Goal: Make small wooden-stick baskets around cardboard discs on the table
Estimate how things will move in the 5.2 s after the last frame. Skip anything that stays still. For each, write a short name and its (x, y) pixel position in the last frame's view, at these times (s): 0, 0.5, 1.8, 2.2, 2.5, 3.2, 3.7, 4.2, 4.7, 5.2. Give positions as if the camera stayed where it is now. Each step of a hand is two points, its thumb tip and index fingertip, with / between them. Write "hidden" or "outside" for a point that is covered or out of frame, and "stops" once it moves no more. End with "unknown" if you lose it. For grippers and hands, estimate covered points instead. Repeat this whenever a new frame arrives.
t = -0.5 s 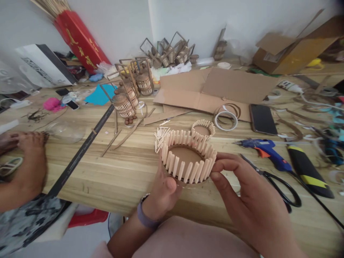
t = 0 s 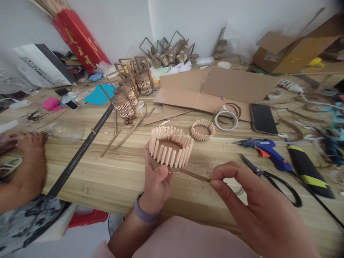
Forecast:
wooden-stick basket with cardboard base: (171, 148) (178, 153) (189, 154) (188, 158) (183, 156) (193, 168) (188, 162) (189, 163) (191, 157) (185, 147)
brown rim strip: (189, 173) (189, 178) (184, 180) (193, 185) (187, 182) (189, 199) (187, 185) (193, 178) (196, 170) hidden
thin roll of double-sided tape: (233, 183) (233, 183) (233, 183) (233, 183) (233, 183) (233, 183) (233, 183) (228, 179) (233, 142) (220, 156)
left hand: (167, 166)/(158, 138) (165, 168)/(167, 139) (195, 180)/(169, 141) (188, 185)/(176, 146) (170, 176)/(176, 145) (178, 192)/(187, 164) (185, 179)/(186, 150) (192, 174)/(185, 152) (196, 164)/(189, 154) (186, 159)/(174, 138)
right hand: (214, 175)/(213, 182) (214, 172)/(214, 178) (207, 170)/(208, 172) (206, 177)/(209, 178) (207, 190)/(212, 178) (206, 188)/(222, 187) (223, 179)/(223, 180) (231, 193)/(228, 194) (236, 153)/(234, 157) (219, 160)/(222, 161)

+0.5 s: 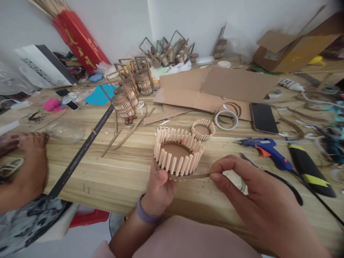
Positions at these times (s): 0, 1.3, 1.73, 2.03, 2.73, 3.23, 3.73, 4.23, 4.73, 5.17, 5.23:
wooden-stick basket with cardboard base: (178, 153) (189, 154) (188, 158) (183, 156) (193, 167) (188, 162) (188, 162) (191, 157) (184, 147) (185, 146) (186, 144)
brown rim strip: (189, 177) (184, 179) (193, 184) (187, 181) (189, 198) (186, 184) (192, 178) (196, 169) hidden hidden hidden
thin roll of double-sided tape: (234, 181) (234, 181) (234, 181) (234, 181) (234, 181) (234, 181) (227, 179) (232, 142) (220, 155) stops
left hand: (165, 167)/(166, 139) (195, 179)/(168, 140) (188, 184)/(175, 145) (170, 175)/(176, 144) (178, 192)/(187, 163) (184, 178)/(186, 149) (192, 174)/(185, 152) (195, 163)/(189, 154) (186, 158)/(174, 138) (183, 155)/(187, 157) (183, 152)/(188, 155)
right hand: (213, 171)/(213, 177) (206, 169)/(208, 171) (205, 176)/(208, 177) (207, 189)/(212, 177) (205, 186)/(222, 186) (223, 178)/(223, 179) (231, 192)/(228, 194) (236, 152)/(234, 157) (219, 159)/(222, 160) (209, 135)/(205, 138) (210, 134)/(207, 138)

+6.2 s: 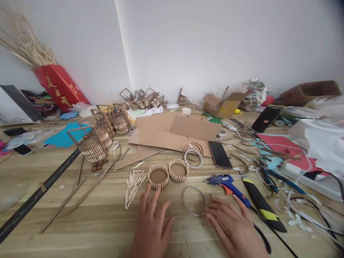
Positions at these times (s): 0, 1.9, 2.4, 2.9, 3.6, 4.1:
thin curved brown strip: hidden hidden (233, 137) (192, 234) (185, 233) (181, 225)
left hand: (166, 214)/(170, 203) (165, 221)/(165, 210) (166, 220)/(173, 208) (160, 239)/(165, 248) (146, 232)/(148, 235) (139, 228)/(139, 231)

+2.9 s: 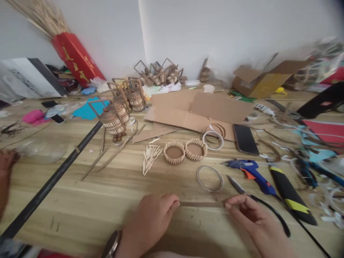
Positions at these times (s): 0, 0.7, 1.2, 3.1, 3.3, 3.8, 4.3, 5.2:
thin roll of double-sided tape: (210, 178) (210, 178) (210, 178) (210, 178) (210, 178) (210, 178) (210, 178) (218, 184)
thin curved brown strip: (201, 204) (195, 203) (191, 196) (190, 182) (190, 182) (190, 182) (197, 195) (196, 199)
left hand: (175, 204)/(179, 211) (161, 196)/(163, 198) (155, 192)/(155, 194) unknown
right hand: (223, 203)/(225, 207) (223, 207)/(224, 213) (226, 203)/(227, 207) unknown

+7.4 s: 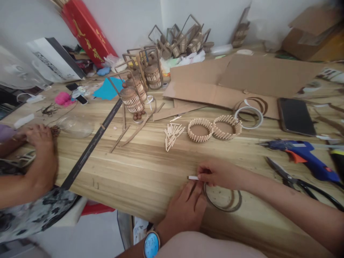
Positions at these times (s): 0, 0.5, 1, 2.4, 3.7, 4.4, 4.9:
thin roll of double-sided tape: (223, 193) (222, 195) (221, 195) (221, 195) (239, 200) (238, 199) (245, 204)
thin curved brown strip: (199, 179) (198, 181) (198, 181) (195, 178) (203, 179) (204, 179) (207, 183)
left hand: (202, 201)/(201, 198) (201, 203)/(201, 197) (200, 205)/(200, 198) (199, 200)/(195, 191) (194, 189)/(197, 176) (196, 188)/(198, 179) (202, 181)/(201, 187)
right hand: (199, 175)/(202, 183) (199, 175)/(200, 183) (199, 175)/(200, 182) (198, 175)/(201, 184) (212, 178)/(213, 183) (213, 176)/(215, 184) (215, 178)/(217, 186)

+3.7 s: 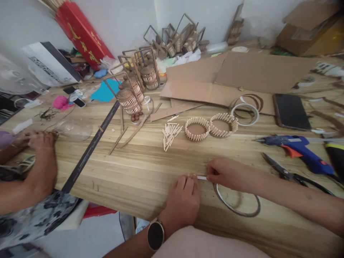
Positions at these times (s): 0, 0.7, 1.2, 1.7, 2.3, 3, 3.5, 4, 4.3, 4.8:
thin roll of double-sided tape: (237, 197) (236, 196) (243, 200) (252, 205) (267, 212) (226, 190) (247, 198) (229, 192) (238, 187) (250, 192)
thin curved brown strip: (202, 178) (203, 178) (206, 181) (240, 172) (219, 175) (202, 172) (212, 186) (195, 168) (205, 177) (204, 173)
left hand: (193, 188)/(195, 175) (195, 186)/(197, 177) (200, 179)/(200, 185) (203, 181)/(203, 189) (190, 178)/(190, 183) (181, 172)/(185, 175) (195, 182)/(196, 186) (171, 166)/(172, 168) (185, 171)/(183, 173) (185, 169)/(181, 175)
right hand: (210, 176)/(212, 181) (211, 174)/(213, 182) (213, 176)/(215, 184) (226, 183)/(221, 190) (235, 190)/(240, 201) (200, 176)/(209, 176) (217, 186)/(226, 185) (203, 187)/(209, 185) (211, 183)/(221, 182) (222, 191)/(230, 190)

